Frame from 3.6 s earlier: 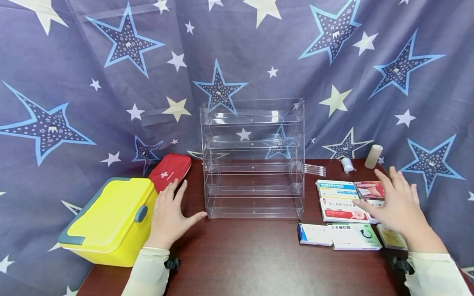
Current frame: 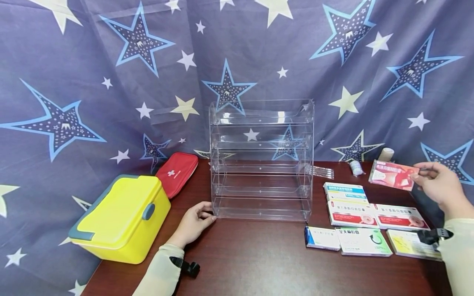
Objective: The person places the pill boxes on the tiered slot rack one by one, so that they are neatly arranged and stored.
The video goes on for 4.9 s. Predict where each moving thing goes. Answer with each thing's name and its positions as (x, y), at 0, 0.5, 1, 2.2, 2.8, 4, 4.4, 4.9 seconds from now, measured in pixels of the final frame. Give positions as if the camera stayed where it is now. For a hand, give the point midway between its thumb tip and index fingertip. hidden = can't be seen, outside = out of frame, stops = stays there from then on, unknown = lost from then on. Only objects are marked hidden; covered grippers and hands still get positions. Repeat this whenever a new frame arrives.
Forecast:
small red pill box: (393, 176) (380, 131) (319, 96) (237, 107) (231, 111) stops
right hand: (409, 170) (399, 125) (335, 91) (248, 101) (242, 104) (322, 122) (347, 170) (353, 186)

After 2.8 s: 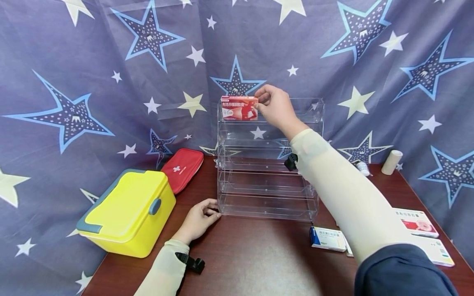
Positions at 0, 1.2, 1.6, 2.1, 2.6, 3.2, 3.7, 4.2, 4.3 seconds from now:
right hand: (251, 101) (333, 122) (355, 171) (360, 187) (360, 192) (359, 191) (360, 191) stops

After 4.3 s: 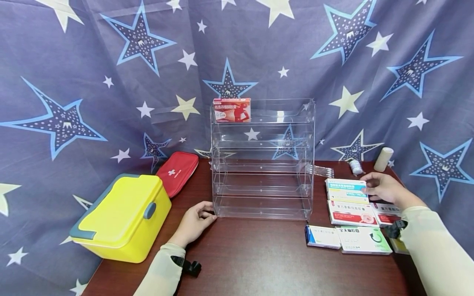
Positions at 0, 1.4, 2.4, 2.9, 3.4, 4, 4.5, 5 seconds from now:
white and blue pill box with yellow stripe: (347, 191) (359, 119) (297, 84) (282, 95) (278, 107) stops
right hand: (354, 185) (381, 115) (315, 78) (298, 87) (292, 98) (293, 100) (293, 100) (299, 98)

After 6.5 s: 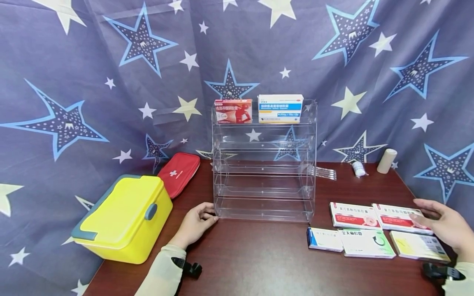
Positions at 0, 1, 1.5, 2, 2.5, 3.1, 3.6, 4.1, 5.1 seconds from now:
long white and red pill box: (402, 218) (402, 218) (401, 215) (404, 212) (404, 211) (407, 195) (393, 158) (307, 124) (242, 130)
right hand: (408, 205) (411, 213) (415, 211) (416, 208) (422, 205) (428, 194) (415, 159) (328, 118) (256, 123)

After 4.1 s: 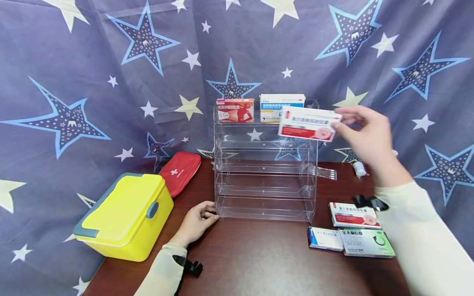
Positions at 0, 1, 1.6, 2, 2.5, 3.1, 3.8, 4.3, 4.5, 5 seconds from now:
long white and red pill box: (309, 124) (244, 129) (239, 135) stops
right hand: (330, 118) (258, 123) (251, 128) (252, 128) (254, 128) (339, 160) (364, 204) (364, 209) stops

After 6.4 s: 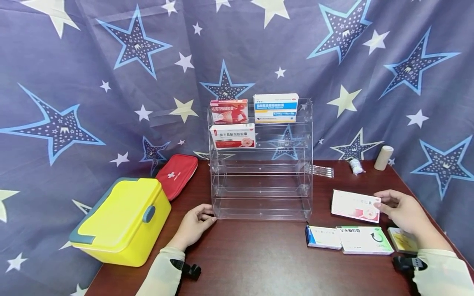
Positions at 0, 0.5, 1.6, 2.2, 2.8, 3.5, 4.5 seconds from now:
long white and red pill box: (356, 206) (364, 184) (294, 108) (278, 129) (277, 135) stops
right hand: (368, 199) (384, 186) (314, 107) (294, 120) (291, 126) (291, 127) (314, 130)

